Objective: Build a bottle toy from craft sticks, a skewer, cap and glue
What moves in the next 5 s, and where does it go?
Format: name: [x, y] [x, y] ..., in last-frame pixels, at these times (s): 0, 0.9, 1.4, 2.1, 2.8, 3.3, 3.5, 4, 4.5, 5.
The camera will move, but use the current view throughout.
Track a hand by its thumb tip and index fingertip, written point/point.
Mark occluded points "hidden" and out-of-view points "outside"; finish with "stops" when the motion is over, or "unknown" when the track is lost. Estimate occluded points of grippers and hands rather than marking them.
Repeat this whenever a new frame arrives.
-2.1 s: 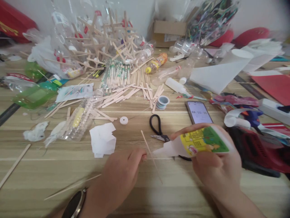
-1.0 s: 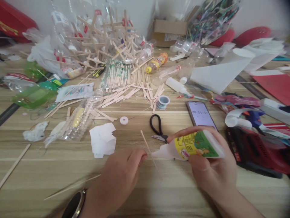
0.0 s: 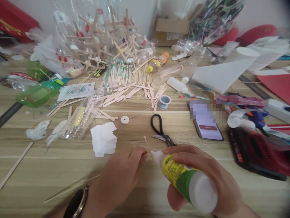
glue bottle with yellow-green label: [184, 178] [189, 176] [186, 175] [207, 171] [193, 171] [193, 169] [195, 168] [195, 167] [193, 167] [193, 170]
skewer with craft stick crosspiece: [150, 153] [151, 156] [152, 157] stops
left hand: [142, 154]/[145, 160] [140, 156]/[144, 159] [139, 156]/[143, 159] [140, 155]/[143, 159] [140, 156]/[144, 159] stops
right hand: [178, 180]/[170, 157] [186, 176]/[175, 158] [198, 167]/[173, 159] [194, 184]/[189, 150] [182, 191]/[176, 153] [188, 194]/[178, 152] [188, 190]/[180, 150] [181, 187]/[182, 148] [180, 188]/[178, 152] [188, 191]/[178, 152]

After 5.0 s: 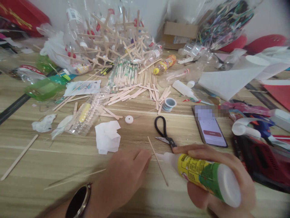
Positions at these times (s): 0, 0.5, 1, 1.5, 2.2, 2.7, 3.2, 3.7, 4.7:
glue bottle with yellow-green label: [203, 173] [205, 173] [205, 174] [207, 176] [207, 176] [209, 176] [216, 174] [217, 169] [209, 150]
left hand: [143, 158]/[148, 162] [147, 157]/[149, 163] [149, 157]/[152, 159] [147, 156]/[151, 160] [148, 156]/[149, 164] [149, 158]/[153, 160] [150, 156]/[153, 157] [150, 157]/[153, 158] [147, 159]/[154, 158]
right hand: [198, 194]/[186, 155] [200, 194]/[187, 155] [203, 197]/[189, 154] [209, 203]/[191, 156] [204, 198]/[189, 156] [200, 197]/[191, 155] [207, 193]/[198, 154] [204, 200]/[201, 151] [206, 161]/[195, 139]

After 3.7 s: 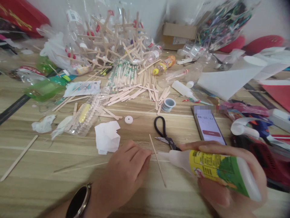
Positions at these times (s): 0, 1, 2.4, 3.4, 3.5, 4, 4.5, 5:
glue bottle with yellow-green label: [214, 168] [207, 149] [203, 145] [206, 144] [206, 144] [209, 148] [211, 148] [211, 149]
left hand: [149, 156]/[152, 157] [147, 159]/[153, 157] [149, 159]/[153, 164] [147, 162]/[154, 163] [148, 161]/[154, 163] [146, 161]/[152, 165] [148, 160]/[155, 161] [148, 159]/[154, 163]
right hand: [201, 199]/[199, 151] [204, 160]/[194, 139] [201, 148]/[193, 135] [217, 150]/[196, 133] [211, 148]/[197, 133] [224, 159]/[198, 136] [217, 152]/[201, 135] [206, 149]/[199, 136]

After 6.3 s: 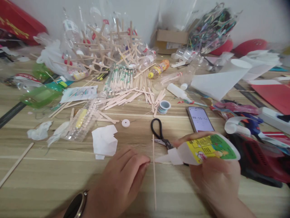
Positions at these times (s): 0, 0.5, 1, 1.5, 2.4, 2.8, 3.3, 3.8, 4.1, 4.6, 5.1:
glue bottle with yellow-green label: [204, 150] [209, 150] [206, 151] [206, 154] [203, 152] [201, 149] [196, 148] [192, 142] [189, 143] [193, 145] [197, 149]
skewer with craft stick crosspiece: [154, 162] [154, 162] [153, 162] [153, 162] [153, 162] [151, 162] [151, 163] [150, 164] [151, 161] [150, 160] [148, 160]
left hand: [144, 163]/[148, 166] [143, 162]/[149, 167] [143, 162]/[149, 167] [144, 164]/[149, 165] [142, 163]/[148, 168] [141, 161]/[147, 167] [139, 163]/[144, 168] [137, 164]/[148, 162] [139, 166]/[147, 164] [136, 165]/[146, 162] [137, 165]/[145, 163]
right hand: [202, 153]/[192, 139] [202, 150]/[199, 138] [203, 154]/[195, 139] [217, 171]/[197, 141] [211, 167]/[196, 139] [209, 159]/[196, 138] [209, 154]/[189, 138] [202, 140]/[190, 131] [204, 141]/[187, 134] [209, 150]/[190, 135] [219, 162]/[192, 138]

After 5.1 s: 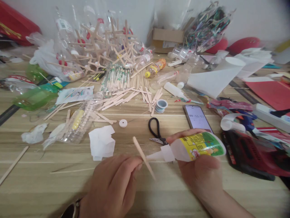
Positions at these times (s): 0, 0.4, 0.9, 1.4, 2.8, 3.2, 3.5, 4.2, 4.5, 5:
glue bottle with yellow-green label: [191, 147] [190, 147] [189, 147] [187, 146] [189, 146] [191, 151] [192, 151] [181, 138] [175, 132] [157, 135]
skewer with craft stick crosspiece: [145, 159] [144, 158] [145, 160] [143, 159] [141, 160] [140, 158] [139, 155] [141, 155] [132, 149] [113, 153]
left hand: [134, 165]/[141, 163] [136, 164]/[141, 165] [135, 164]/[140, 162] [133, 163]/[139, 164] [136, 161]/[142, 163] [134, 159]/[139, 160] [132, 159]/[137, 161] [133, 159]/[139, 160] [125, 160]/[130, 161] [113, 160]/[111, 169]
right hand: [212, 159]/[187, 136] [211, 158]/[186, 135] [208, 158]/[186, 135] [204, 156]/[183, 135] [198, 152]/[184, 136] [209, 169]/[186, 139] [205, 167]/[186, 140] [182, 138]/[181, 131] [184, 121]/[173, 126] [150, 142]/[153, 133]

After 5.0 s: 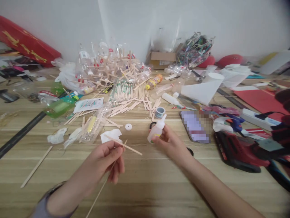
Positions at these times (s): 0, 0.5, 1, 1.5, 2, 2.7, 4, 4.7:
glue bottle with yellow-green label: [156, 131] [139, 127] stops
skewer with craft stick crosspiece: [124, 146] [134, 151] [133, 150] [137, 155] [129, 153] [131, 150] stops
flat wooden craft stick: [112, 123] [112, 123] [112, 123] [112, 123] [112, 123] [115, 124] [147, 164] [147, 164]
left hand: [126, 146]/[123, 155] [134, 150]/[132, 159] [131, 148]/[131, 158] [135, 152]/[133, 163] [123, 149]/[125, 157] [114, 126]/[117, 128] [83, 122]/[86, 124] [86, 124]/[85, 129]
right hand: [151, 136]/[153, 131] [138, 133]/[138, 127] [156, 126]/[154, 123] [162, 143]/[164, 142] [162, 143]/[166, 143] [161, 143]/[166, 143] [161, 138]/[161, 137] [161, 138]/[161, 136]

